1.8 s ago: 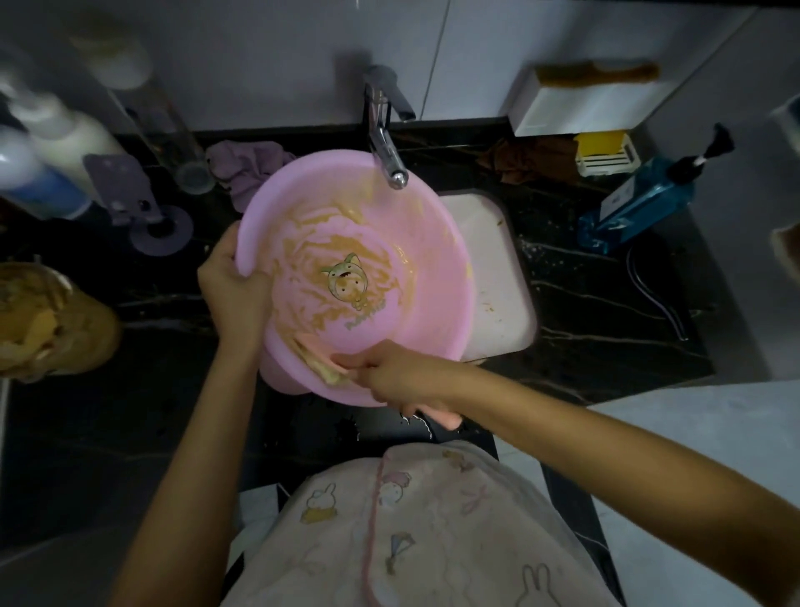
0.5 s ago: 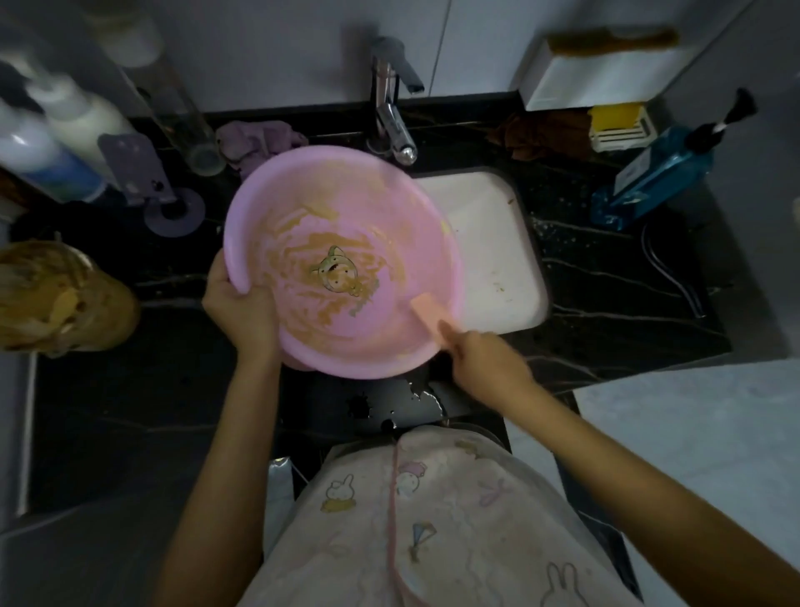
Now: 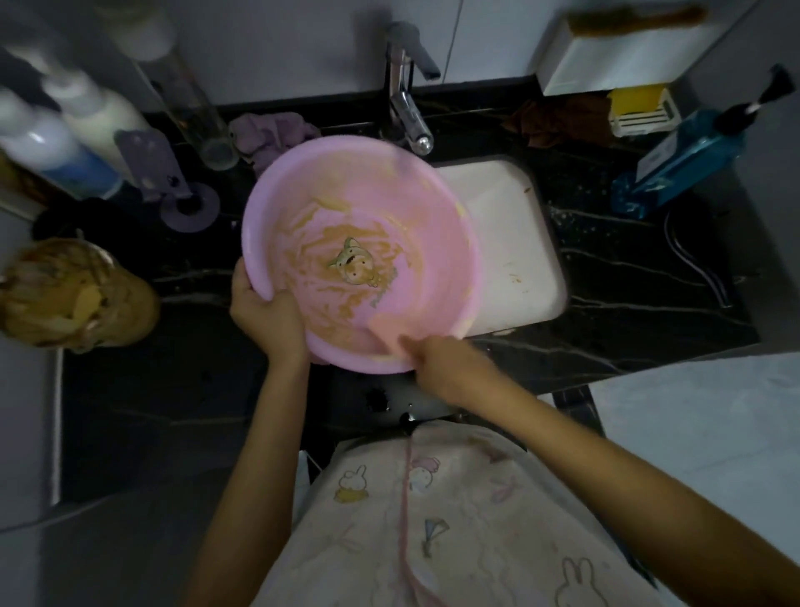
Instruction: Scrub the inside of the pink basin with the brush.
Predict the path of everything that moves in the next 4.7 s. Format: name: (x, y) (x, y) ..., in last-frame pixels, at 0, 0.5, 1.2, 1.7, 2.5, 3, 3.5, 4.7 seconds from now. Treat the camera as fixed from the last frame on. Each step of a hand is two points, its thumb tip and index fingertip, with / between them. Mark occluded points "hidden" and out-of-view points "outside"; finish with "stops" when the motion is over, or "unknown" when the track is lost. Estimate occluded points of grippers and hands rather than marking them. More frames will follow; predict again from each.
pink plastic basin: (361, 255) (361, 252) (361, 256) (369, 249) (429, 242) (398, 235) stops
peach scrub brush: (431, 360) (378, 380) (475, 346) (529, 302) (560, 217) (513, 232) (495, 239) (498, 268)
left hand: (275, 293)/(265, 252) (273, 292)/(261, 262) (279, 295)/(262, 260) (301, 311)/(266, 276) (329, 224)/(324, 232) (313, 231)/(311, 219) (314, 237)/(307, 219) (312, 248)/(307, 231)
right hand: (422, 363)/(402, 338) (357, 374)/(344, 351) (454, 334)/(445, 316) (493, 294)/(504, 307) (529, 235)/(528, 214) (514, 232)/(490, 199) (495, 249)/(475, 242) (485, 268)/(493, 268)

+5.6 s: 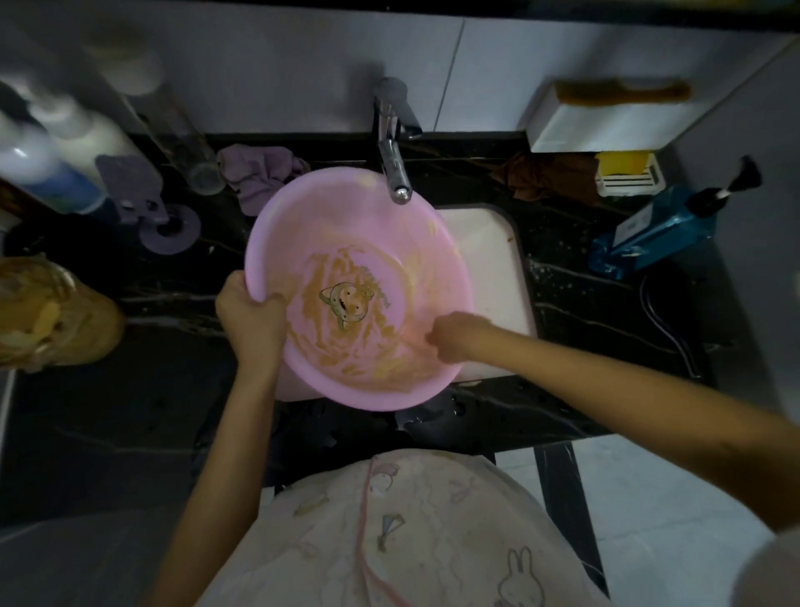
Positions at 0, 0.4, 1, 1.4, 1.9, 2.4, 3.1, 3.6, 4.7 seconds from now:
peach scrub brush: (448, 343) (440, 355) (479, 327) (479, 345) (471, 351) (397, 385) (486, 363) (496, 350) (457, 239)
left hand: (278, 293)/(271, 276) (280, 302)/(274, 285) (272, 311)/(267, 294) (275, 315)/(271, 291) (284, 322)/(280, 298) (285, 320)/(282, 297) (270, 328)/(266, 311) (273, 322)/(268, 302) (294, 279)/(271, 262)
right hand: (443, 341)/(440, 337) (442, 353)/(425, 352) (472, 327)/(469, 320) (473, 346)/(460, 341) (466, 349)/(454, 341) (391, 381)/(367, 372) (478, 360)/(465, 349) (493, 355)/(471, 332) (444, 248)/(426, 232)

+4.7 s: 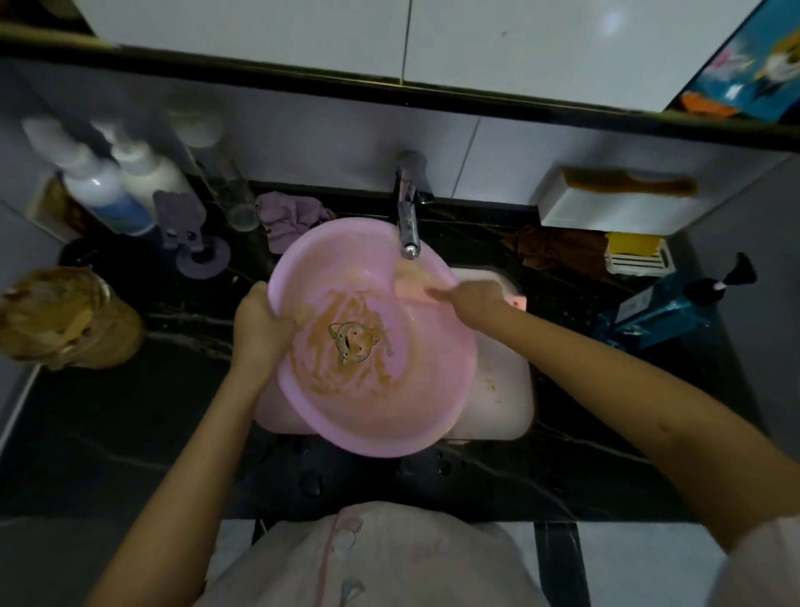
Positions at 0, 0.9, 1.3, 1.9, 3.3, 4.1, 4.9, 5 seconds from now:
peach scrub brush: (460, 297) (437, 258) (448, 264) (475, 268) (405, 463) (312, 458) (443, 470) (441, 468)
left hand: (299, 316)/(282, 298) (301, 312)/(292, 271) (294, 318)/(288, 275) (297, 307)/(289, 265) (280, 338)/(281, 295) (273, 353)/(272, 310) (277, 353)/(261, 331) (272, 321)/(261, 308)
right hand: (446, 304)/(432, 287) (434, 273)/(428, 262) (443, 280)/(429, 265) (477, 275)/(438, 263) (401, 460)/(387, 430) (299, 455)/(309, 411) (436, 462)/(436, 422) (435, 459)/(434, 420)

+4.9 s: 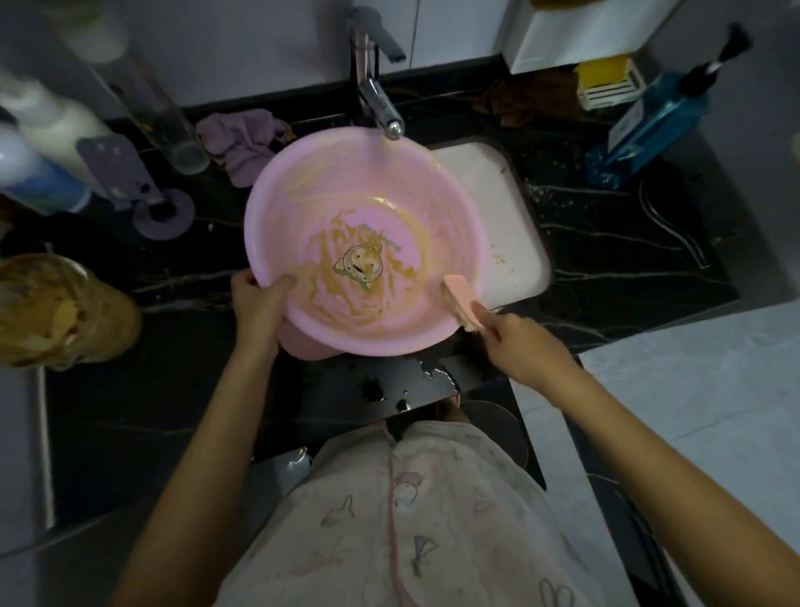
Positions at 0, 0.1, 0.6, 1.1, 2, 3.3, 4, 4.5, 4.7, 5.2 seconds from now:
pink plastic basin: (366, 243) (366, 243) (368, 233) (360, 232) (375, 227) (381, 243) stops
peach scrub brush: (492, 333) (490, 333) (370, 354) (429, 331) (358, 298) (397, 242) (421, 250) (384, 243) (420, 297) (437, 286)
left hand: (293, 281)/(265, 267) (275, 251)/(255, 244) (293, 294)/(283, 271) (290, 298)/(278, 270) (304, 270)/(295, 255) (307, 287)/(291, 257) (307, 293)/(288, 266) (312, 286)/(287, 266) (310, 283)/(286, 269) (316, 288)/(285, 270)
right hand: (486, 327)/(472, 296) (483, 326)/(469, 295) (349, 345)/(337, 328) (420, 332)/(409, 321) (343, 290)/(327, 277) (392, 244)/(393, 210) (415, 252)/(393, 232) (379, 251)/(359, 218) (407, 298)/(374, 289) (433, 286)/(396, 280)

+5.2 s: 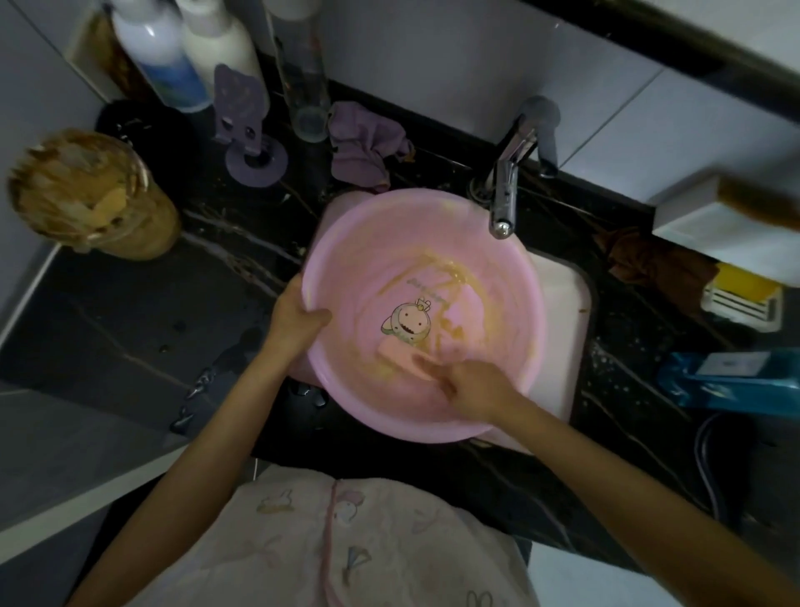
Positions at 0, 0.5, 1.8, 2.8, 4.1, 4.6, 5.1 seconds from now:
peach scrub brush: (445, 382) (411, 373) (414, 391) (458, 351) (442, 360) (450, 294) (502, 354)
left hand: (335, 317)/(321, 278) (331, 315)/(320, 280) (344, 309)/(328, 265) (331, 302)/(320, 263) (348, 305)/(336, 263) (345, 310)/(331, 269) (326, 311)/(314, 270)
right hand: (441, 379)/(414, 349) (400, 364)/(409, 327) (403, 383)/(423, 349) (467, 355)/(443, 319) (433, 357)/(445, 328) (450, 297)/(438, 250) (496, 356)/(474, 345)

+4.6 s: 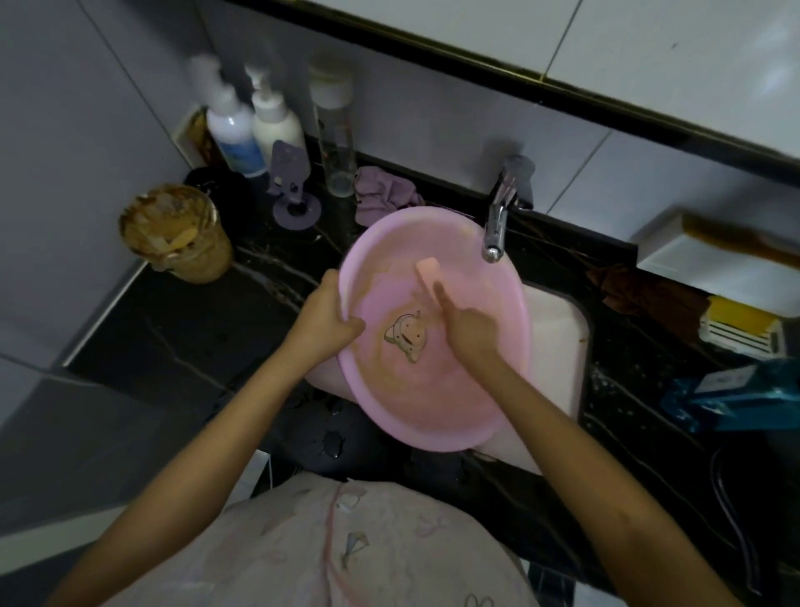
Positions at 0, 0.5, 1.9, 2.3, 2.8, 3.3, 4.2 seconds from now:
pink plastic basin: (434, 328) (420, 332) (412, 314) (409, 316) (411, 326) (401, 322) (396, 319)
peach scrub brush: (452, 315) (501, 371) (391, 341) (416, 353) (407, 368) (468, 360) (492, 297)
left hand: (358, 316)/(348, 283) (342, 317)/(335, 284) (333, 292)/(334, 269) (334, 290)/(332, 266) (338, 292)/(332, 272) (320, 290)/(319, 263) (323, 270)/(328, 252)
right hand: (452, 318)/(441, 277) (495, 370)/(476, 364) (383, 348)/(381, 308) (404, 349)/(410, 313) (388, 351)/(406, 320) (457, 358)/(447, 332) (448, 296)/(468, 294)

